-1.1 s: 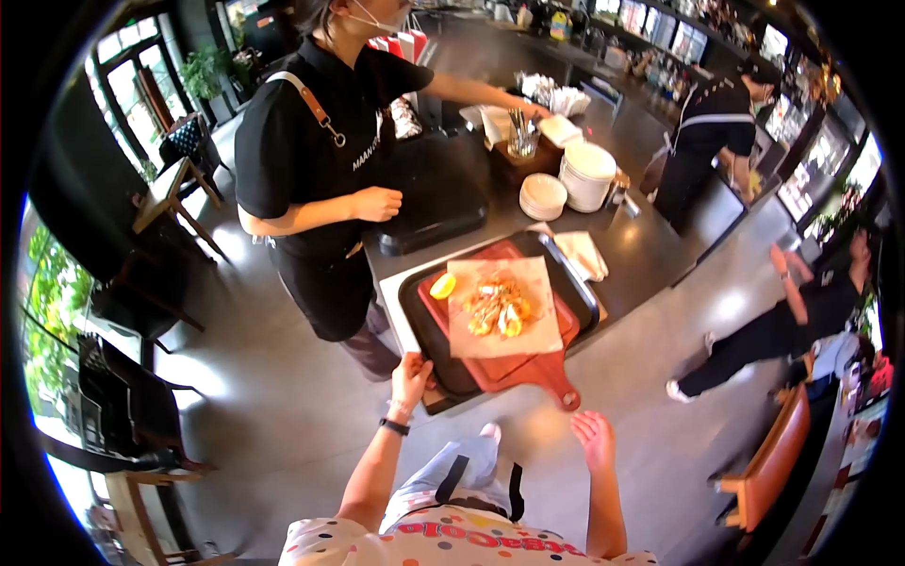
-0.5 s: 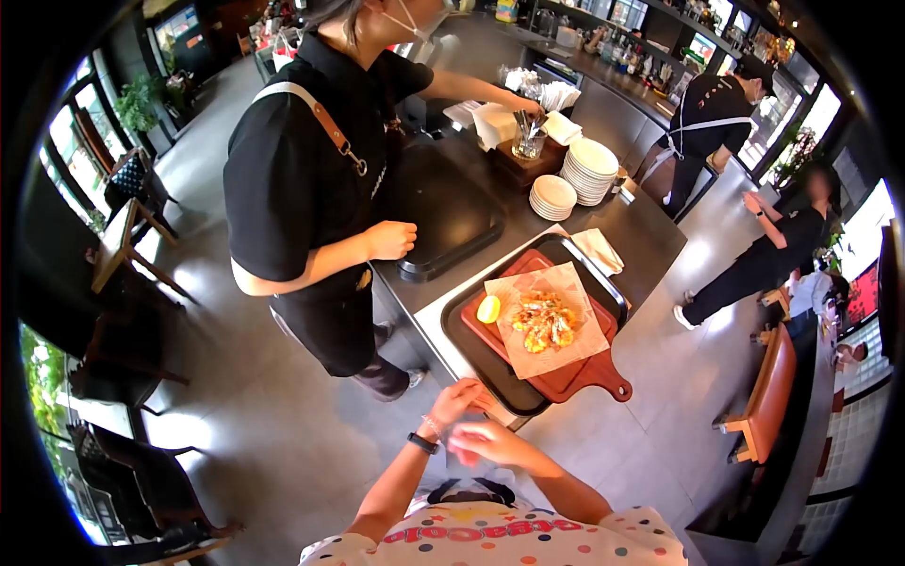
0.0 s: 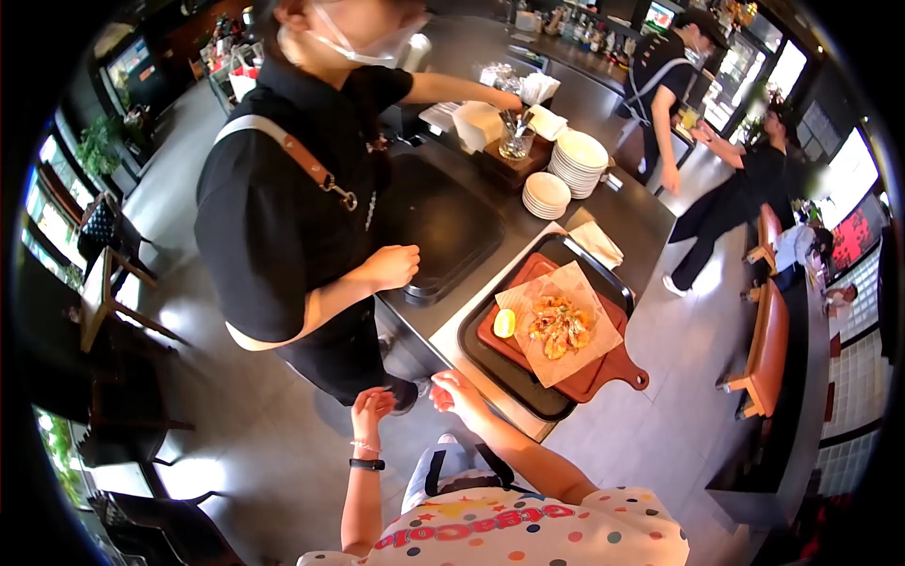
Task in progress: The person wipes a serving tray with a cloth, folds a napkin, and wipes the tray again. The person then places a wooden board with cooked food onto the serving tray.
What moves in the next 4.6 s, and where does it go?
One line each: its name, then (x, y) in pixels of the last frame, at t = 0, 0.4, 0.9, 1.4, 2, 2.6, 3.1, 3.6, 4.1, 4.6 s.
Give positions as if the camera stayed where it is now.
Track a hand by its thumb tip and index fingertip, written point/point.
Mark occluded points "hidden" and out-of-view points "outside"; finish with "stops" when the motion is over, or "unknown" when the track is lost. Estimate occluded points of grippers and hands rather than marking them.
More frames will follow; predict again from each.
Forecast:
left hand: (375, 393)/(383, 389) (396, 419)/(404, 415) (366, 468)/(371, 463) (247, 473)/(252, 470) (261, 463)/(267, 461) (505, 460)/(506, 450) (504, 397)/(498, 391) (497, 386)/(498, 394) stops
right hand: (439, 378)/(433, 380) (454, 381)/(444, 380) (465, 378)/(447, 377) (457, 373)/(450, 375) (439, 455)/(435, 450) (633, 453)/(625, 454) (640, 302)/(638, 300) (614, 271)/(616, 269) (612, 273)/(613, 272) (611, 273)/(615, 277)

